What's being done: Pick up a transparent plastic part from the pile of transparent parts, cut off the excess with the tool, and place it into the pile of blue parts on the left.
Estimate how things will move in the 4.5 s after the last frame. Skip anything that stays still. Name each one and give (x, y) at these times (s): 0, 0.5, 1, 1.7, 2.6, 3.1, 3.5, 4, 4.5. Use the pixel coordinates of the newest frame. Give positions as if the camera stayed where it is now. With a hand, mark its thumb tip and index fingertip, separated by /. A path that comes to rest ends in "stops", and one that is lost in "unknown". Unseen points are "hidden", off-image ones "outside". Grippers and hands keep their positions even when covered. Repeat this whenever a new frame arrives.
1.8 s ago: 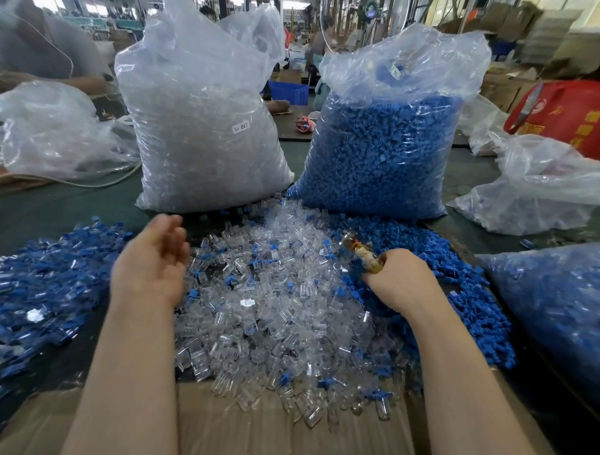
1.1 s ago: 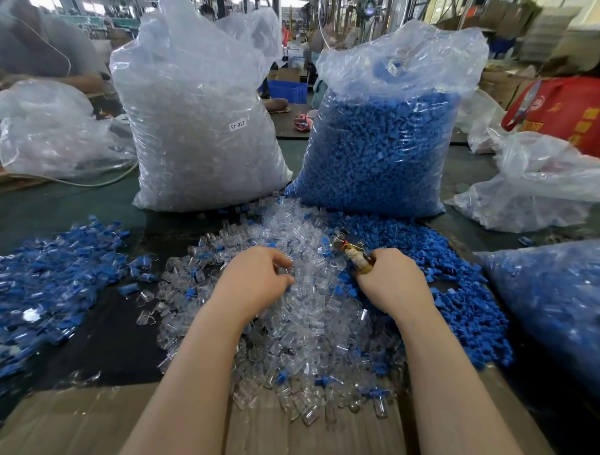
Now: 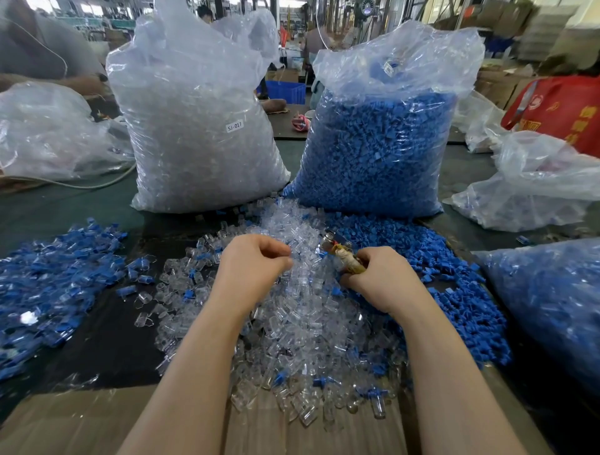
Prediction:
metal cutting pliers with taped handle: (347, 257) (339, 227) (345, 219) (341, 213) (339, 235) (335, 244) (332, 245) (361, 238) (356, 253)
small transparent plastic part: (290, 256) (315, 242) (314, 238) (317, 232) (303, 225) (305, 226) (304, 226) (124, 239) hidden
small blue plastic part: hidden (323, 244) (322, 239) (321, 226) (305, 220) (306, 221) (305, 222) (122, 238) hidden
left hand: (294, 259)/(294, 252) (320, 244)/(316, 239) (317, 241)/(311, 235) (320, 233)/(316, 230) (303, 225)/(300, 222) (302, 226)/(301, 221) (299, 227)/(299, 223) (124, 241)/(128, 239) (137, 224)/(149, 217)
right hand: (340, 276)/(352, 277) (319, 249)/(323, 246) (328, 235)/(325, 236) (324, 226)/(332, 232) (326, 256)/(330, 257) (329, 266)/(326, 263) (335, 269)/(326, 268) (360, 256)/(363, 265) (361, 273)/(368, 278)

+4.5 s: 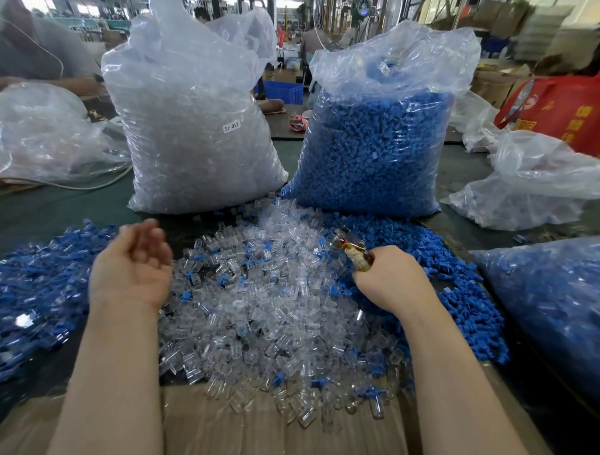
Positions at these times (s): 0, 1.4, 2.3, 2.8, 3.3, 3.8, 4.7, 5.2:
metal cutting pliers with taped handle: (354, 253) (359, 213) (341, 219) (346, 212) (336, 214) (337, 233) (329, 245) (360, 238)
small transparent plastic part: hidden (314, 235) (316, 236) (312, 232) (312, 228) (303, 226) (301, 229) hidden
small blue plastic part: hidden (336, 232) (324, 235) (317, 227) (317, 225) (304, 221) (302, 225) hidden
left hand: (133, 225)/(146, 218) (315, 239)/(313, 234) (318, 238)/(314, 236) (314, 235)/(310, 231) (317, 234)/(315, 229) (301, 227)/(300, 226) (296, 229)/(296, 226) unknown
right hand: (360, 273)/(366, 278) (340, 232)/(334, 226) (322, 239)/(323, 235) (320, 228)/(326, 231) (320, 231)/(323, 233) (325, 255)/(322, 250) (330, 266)/(322, 267) (361, 253)/(365, 262)

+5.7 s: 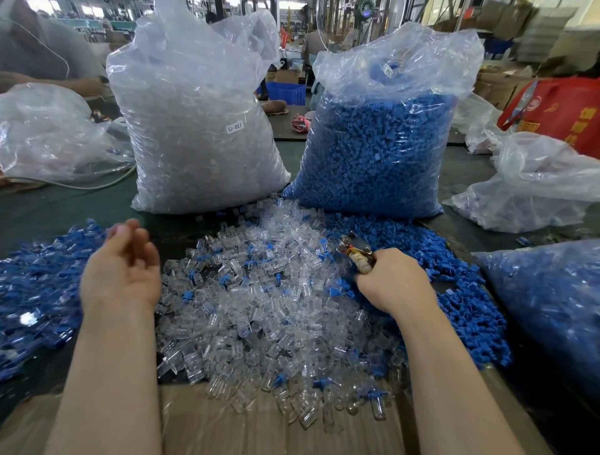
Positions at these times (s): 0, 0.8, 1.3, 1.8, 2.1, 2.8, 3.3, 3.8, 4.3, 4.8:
metal cutting pliers with taped handle: (357, 257) (355, 258) (352, 263) (346, 268) (343, 269) (350, 254) (347, 223) (341, 220) (337, 218) (336, 243)
small transparent plastic part: hidden (273, 269) (271, 250) (282, 245) (285, 246) (290, 249) (311, 244) (315, 236) (314, 230) (304, 224)
small blue plastic part: hidden hidden hidden hidden hidden hidden hidden (318, 232) (316, 227) (306, 220)
left hand: (120, 223)/(117, 215) (272, 269)/(273, 262) (273, 245)/(269, 253) (279, 247)/(283, 245) (283, 247)/(286, 244) (290, 250)/(287, 249) (311, 246)/(305, 244) (316, 240)/(313, 237) (316, 233)/(312, 232) (302, 225)/(301, 223)
right hand: (360, 276)/(369, 276) (360, 271)/(370, 266) (349, 281)/(361, 283) (346, 285)/(358, 286) (351, 282)/(361, 281) (347, 262)/(361, 269) (326, 239)/(331, 239) (322, 232)/(327, 236) (323, 232)/(323, 235) (324, 266)/(326, 264)

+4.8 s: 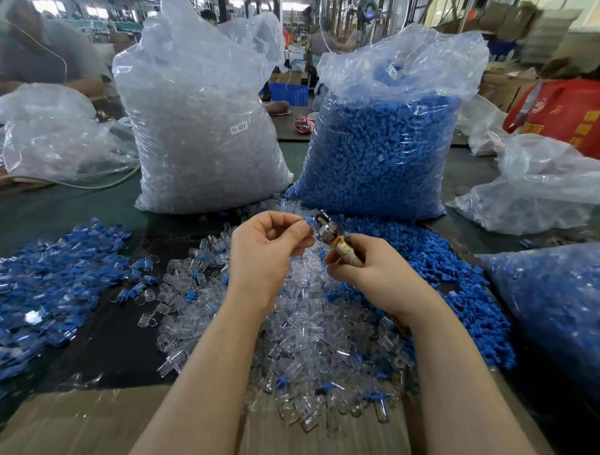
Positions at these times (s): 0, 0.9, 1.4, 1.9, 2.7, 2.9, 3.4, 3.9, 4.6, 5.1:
metal cutting pliers with taped handle: (339, 244) (333, 248) (359, 251) (356, 263) (349, 269) (349, 269) (349, 270) (359, 247) (345, 228) (350, 221)
small transparent plastic part: hidden hidden hidden hidden hidden (304, 275) (307, 271) (306, 250) (320, 242) (323, 235)
small blue plastic part: hidden hidden hidden hidden hidden hidden hidden hidden (327, 246) (328, 233)
right hand: (327, 267)/(329, 265) (327, 265)/(327, 266) (359, 262)/(367, 273) (359, 280)/(369, 279) (362, 283)/(367, 279) (359, 282)/(366, 278) (364, 282)/(367, 277) (350, 264)/(360, 267) (325, 250)/(332, 247) (330, 238)/(338, 245)

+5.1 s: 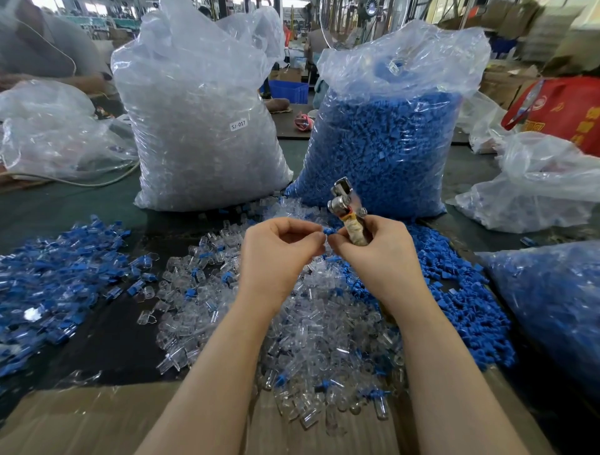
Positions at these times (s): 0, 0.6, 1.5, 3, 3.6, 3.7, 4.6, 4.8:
metal cutting pliers with taped handle: (350, 219) (346, 222) (333, 237) (359, 267) (355, 267) (356, 264) (351, 227) (345, 225)
small transparent plastic part: (322, 233) (321, 235) (308, 221) hidden hidden hidden hidden hidden
small transparent plastic part: hidden hidden hidden hidden hidden (297, 276) (303, 250) (308, 243)
small blue plastic part: (328, 231) (326, 235) (309, 217) hidden hidden hidden hidden hidden
left hand: (321, 236)/(321, 232) (321, 236)/(321, 235) (301, 219)/(303, 217) (148, 224)/(156, 221) (299, 275)/(296, 265) (298, 276)/(293, 274) (302, 247)/(296, 244) (311, 245)/(303, 242)
right hand: (330, 236)/(338, 242) (333, 244)/(331, 244) (327, 249)/(333, 256) (363, 288)/(375, 283) (361, 281)/(370, 278) (359, 278)/(370, 276) (339, 240)/(339, 240) (331, 235)/(336, 238)

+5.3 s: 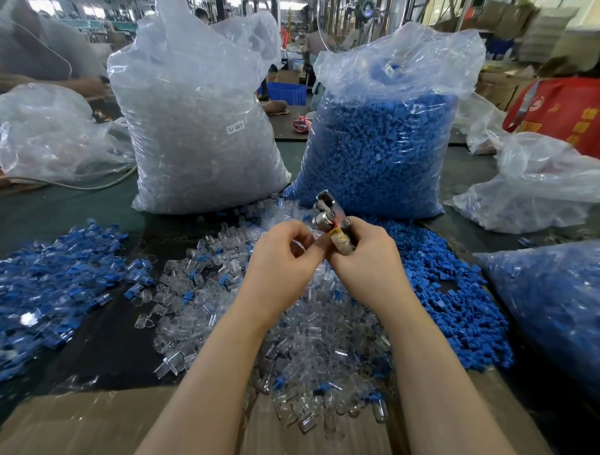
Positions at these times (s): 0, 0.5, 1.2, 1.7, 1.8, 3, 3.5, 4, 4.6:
metal cutting pliers with taped handle: (336, 230) (349, 221) (352, 217) (344, 218) (343, 219) (333, 243) (366, 252) (357, 268) (354, 270)
small transparent plastic part: (317, 239) (309, 229) (314, 229) (316, 227) (313, 227) (307, 227) hidden hidden hidden
left hand: (329, 237)/(315, 251) (312, 227)/(307, 239) (317, 232)/(312, 229) (321, 229)/(316, 230) (319, 228)/(314, 229) (305, 227)/(305, 228) (112, 244)/(115, 236) (167, 210)/(175, 207) (329, 292)/(335, 277)
right hand: (329, 247)/(335, 250) (323, 232)/(333, 233) (323, 226)/(330, 228) (324, 228)/(328, 230) (324, 229)/(324, 230) (327, 257)/(325, 258) (369, 267)/(376, 271) (363, 283)/(373, 281) (365, 283)/(372, 277)

